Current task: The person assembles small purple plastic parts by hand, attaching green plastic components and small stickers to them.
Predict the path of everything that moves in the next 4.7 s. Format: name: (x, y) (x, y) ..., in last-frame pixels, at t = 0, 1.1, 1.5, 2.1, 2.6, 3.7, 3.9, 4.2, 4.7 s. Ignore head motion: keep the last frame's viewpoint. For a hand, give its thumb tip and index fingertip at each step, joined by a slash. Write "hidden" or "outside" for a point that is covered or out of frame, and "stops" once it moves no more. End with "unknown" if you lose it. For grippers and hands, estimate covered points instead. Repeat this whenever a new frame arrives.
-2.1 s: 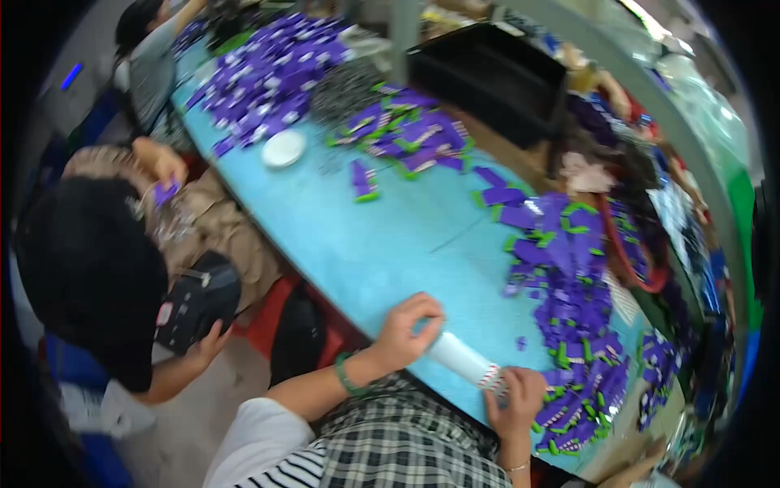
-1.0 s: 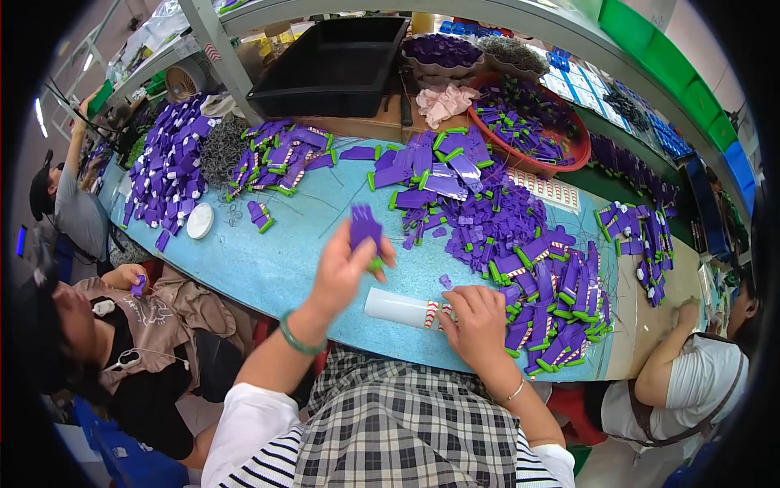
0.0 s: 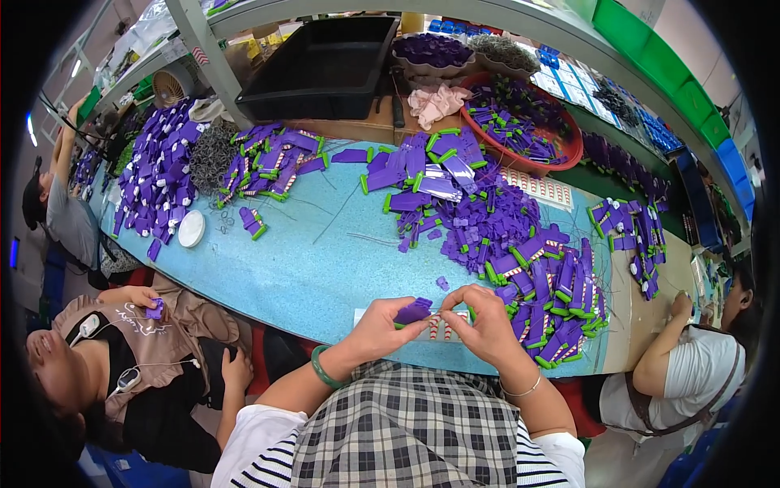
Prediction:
purple plastic wing with green tip: (413, 312) (420, 296) (419, 296) (424, 305) (434, 323) (424, 345) (417, 329) (427, 346) (434, 345)
left hand: (428, 325)/(431, 317) (421, 314)/(433, 283) (420, 319)/(431, 285) (434, 323)/(443, 304) (440, 319)/(424, 348) (408, 341)/(419, 342) (405, 332)/(416, 331) (411, 347)/(423, 348) (417, 351)/(431, 345)
right hand: (446, 316)/(450, 311) (435, 312)/(440, 311) (432, 313)/(439, 311) (439, 312)/(451, 319) (422, 316)/(419, 312) (425, 314)/(412, 318) (440, 318)/(422, 314) (435, 321)/(434, 325) (437, 349)/(439, 371)

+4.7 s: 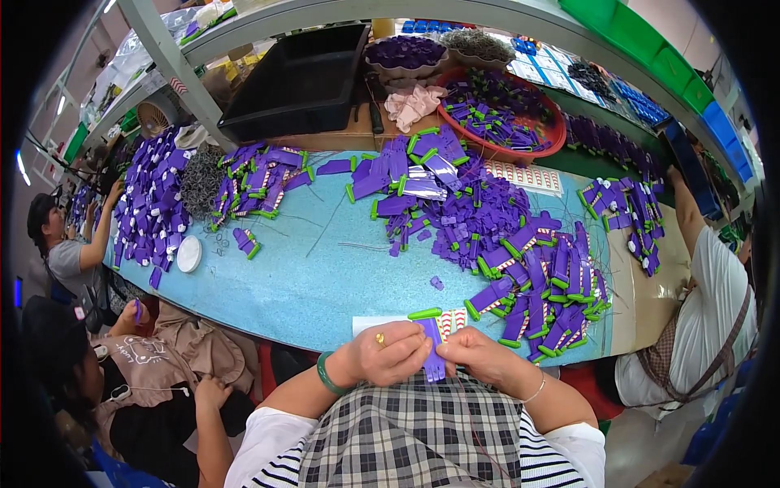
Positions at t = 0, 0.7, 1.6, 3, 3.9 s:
purple plastic wing with green tip: (430, 345) (476, 309) (448, 329) (377, 292) (435, 324)
left hand: (416, 352)/(429, 345) (412, 230)/(412, 225) (423, 324)/(429, 314) (381, 294)/(387, 292) (446, 322)/(444, 322)
right hand: (436, 349)/(440, 370) (480, 322)/(480, 301) (457, 337)/(443, 315) (444, 291)/(442, 287) (452, 307)/(458, 307)

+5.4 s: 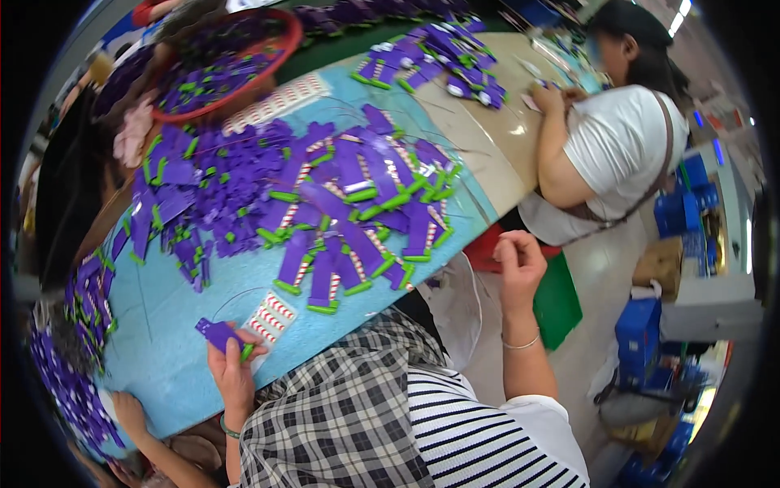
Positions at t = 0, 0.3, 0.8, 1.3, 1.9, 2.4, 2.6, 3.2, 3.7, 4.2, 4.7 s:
purple plastic wing with green tip: hidden hidden hidden hidden (514, 289) (419, 129) (350, 125) hidden hidden hidden hidden
purple plastic wing with green tip: (223, 337) (219, 335) (204, 341) (200, 344) (215, 329) (172, 340) (172, 339) (226, 330) (236, 335) (216, 319) (222, 318)
left hand: (229, 338)/(231, 324) (222, 336)/(224, 323) (199, 345)/(200, 333) (191, 350)/(194, 336) (216, 333)/(217, 319) (178, 342)/(176, 319) (174, 338)/(175, 317) (231, 330)/(236, 315) (256, 333)/(258, 330) (225, 328)/(221, 300) (237, 336)/(226, 296)
right hand: (498, 244)/(497, 241) (468, 285)/(466, 284) (425, 295)/(426, 288) (404, 289)/(406, 284) (519, 261)/(519, 268) (413, 117)/(401, 105) (362, 188)/(347, 170) (270, 317)/(266, 313) (250, 318)/(246, 311) stops

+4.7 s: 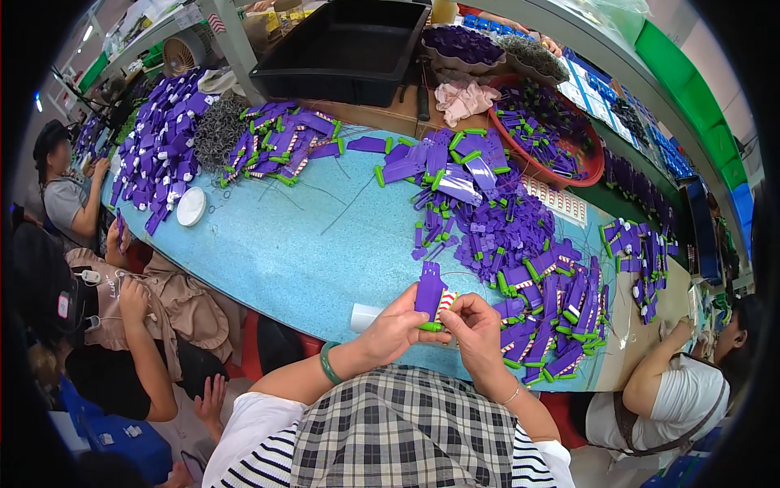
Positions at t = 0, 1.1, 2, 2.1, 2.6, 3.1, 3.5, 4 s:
purple plastic wing with green tip: (430, 295) (436, 305) (478, 322) (473, 330) (457, 338) (441, 346) (419, 311) (438, 320)
left hand: (427, 316)/(442, 283) (437, 313)/(454, 306) (462, 323)/(450, 319) (462, 327)/(440, 329) (452, 349)/(431, 350) (420, 358)/(416, 359) (417, 317)/(419, 305) (438, 324)/(443, 315)
right hand: (443, 312)/(447, 311) (443, 320)/(455, 304) (496, 296)/(485, 282) (490, 295)/(479, 280) (433, 315)/(422, 286) (450, 333)/(439, 339) (476, 312)/(466, 303) (446, 343)/(443, 317)

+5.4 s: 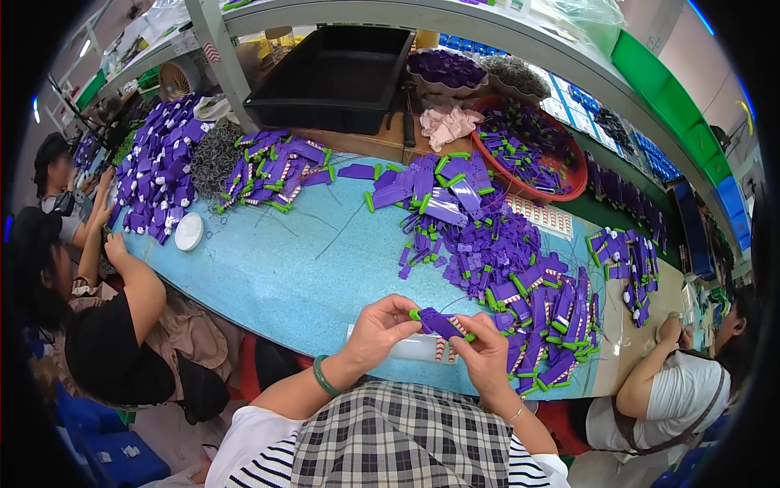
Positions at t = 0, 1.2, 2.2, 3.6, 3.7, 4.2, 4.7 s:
purple plastic wing with green tip: (440, 325) (328, 286) (422, 331) hidden hidden hidden hidden
purple plastic wing with green tip: (358, 172) (358, 172) (358, 172) (381, 180) (408, 255) (412, 327) (402, 320)
white sheet of red-striped stickers: (406, 345) (406, 345) (406, 345) (400, 341) (396, 342) (383, 348) (382, 349)
left hand: (415, 325)/(417, 311) (339, 289)/(342, 289) (431, 342)/(424, 334) (377, 177)/(389, 175) (390, 250)/(412, 246) (417, 338)/(417, 331) (408, 328)/(409, 319)
right hand: (450, 341)/(454, 317) (440, 278)/(439, 276) (433, 330)/(441, 329) (444, 341)/(448, 327) (443, 341)/(447, 330) (427, 354)/(435, 342) (429, 348)/(431, 345)

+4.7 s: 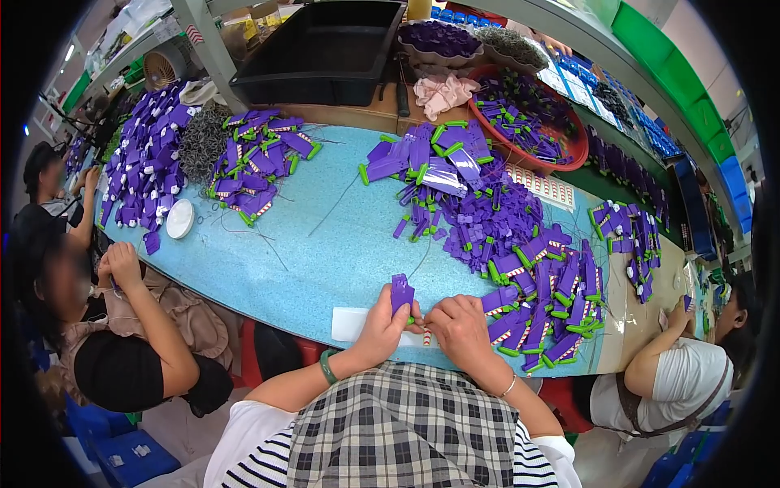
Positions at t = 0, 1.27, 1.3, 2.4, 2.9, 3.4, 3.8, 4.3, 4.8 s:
purple plastic wing with green tip: (402, 296) (426, 291) (425, 291) (447, 333) (424, 299) (430, 332) (435, 358) (455, 320) (498, 307)
white sheet of red-striped stickers: (383, 328) (371, 316) stops
left hand: (408, 306)/(409, 296) (425, 309)/(437, 276) (425, 310)/(437, 276) (474, 301)/(467, 331) (451, 292)/(447, 282) (453, 330)/(434, 329) (449, 333)/(425, 339) (461, 317)/(456, 309) (405, 229)/(401, 221)
right hand: (431, 325)/(433, 322) (438, 309)/(444, 307) (438, 309)/(444, 307) (459, 317)/(458, 292) (500, 267)/(477, 253) (474, 300)/(464, 273) (476, 317)/(468, 289) (471, 310)/(476, 291) (486, 320)/(489, 293)

